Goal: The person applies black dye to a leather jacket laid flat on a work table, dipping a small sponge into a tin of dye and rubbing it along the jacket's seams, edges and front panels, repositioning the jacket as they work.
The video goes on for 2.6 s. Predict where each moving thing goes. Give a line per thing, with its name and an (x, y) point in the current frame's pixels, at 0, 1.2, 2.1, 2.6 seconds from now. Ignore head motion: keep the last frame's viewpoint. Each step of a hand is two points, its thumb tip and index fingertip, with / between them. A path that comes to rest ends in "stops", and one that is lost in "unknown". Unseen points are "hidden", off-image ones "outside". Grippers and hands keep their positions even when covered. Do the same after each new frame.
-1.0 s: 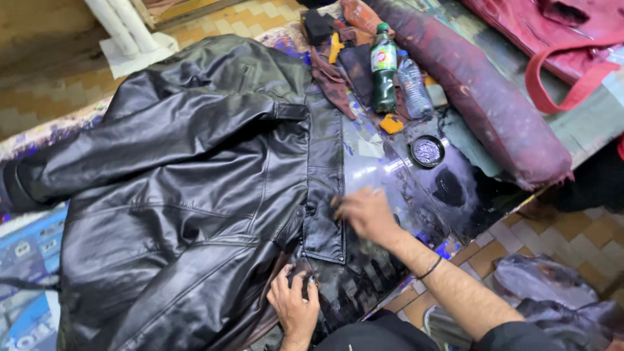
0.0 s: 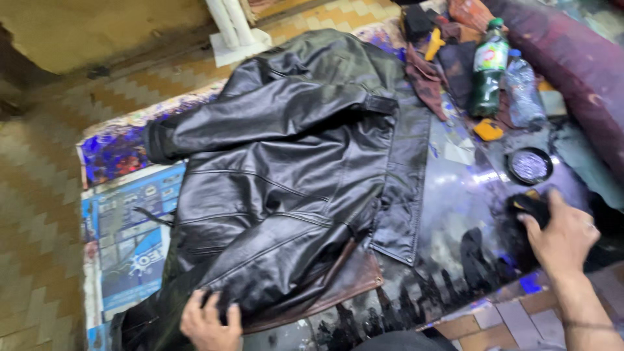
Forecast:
black leather jacket: (288, 175) (294, 160) (215, 184) (218, 188)
left hand: (232, 306)/(216, 295) (231, 121)/(229, 121) (172, 240)/(168, 226) (231, 283)/(226, 269)
right hand: (523, 219)/(552, 200) (404, 276)/(424, 256) (333, 219)/(350, 195) (333, 194)/(350, 170)

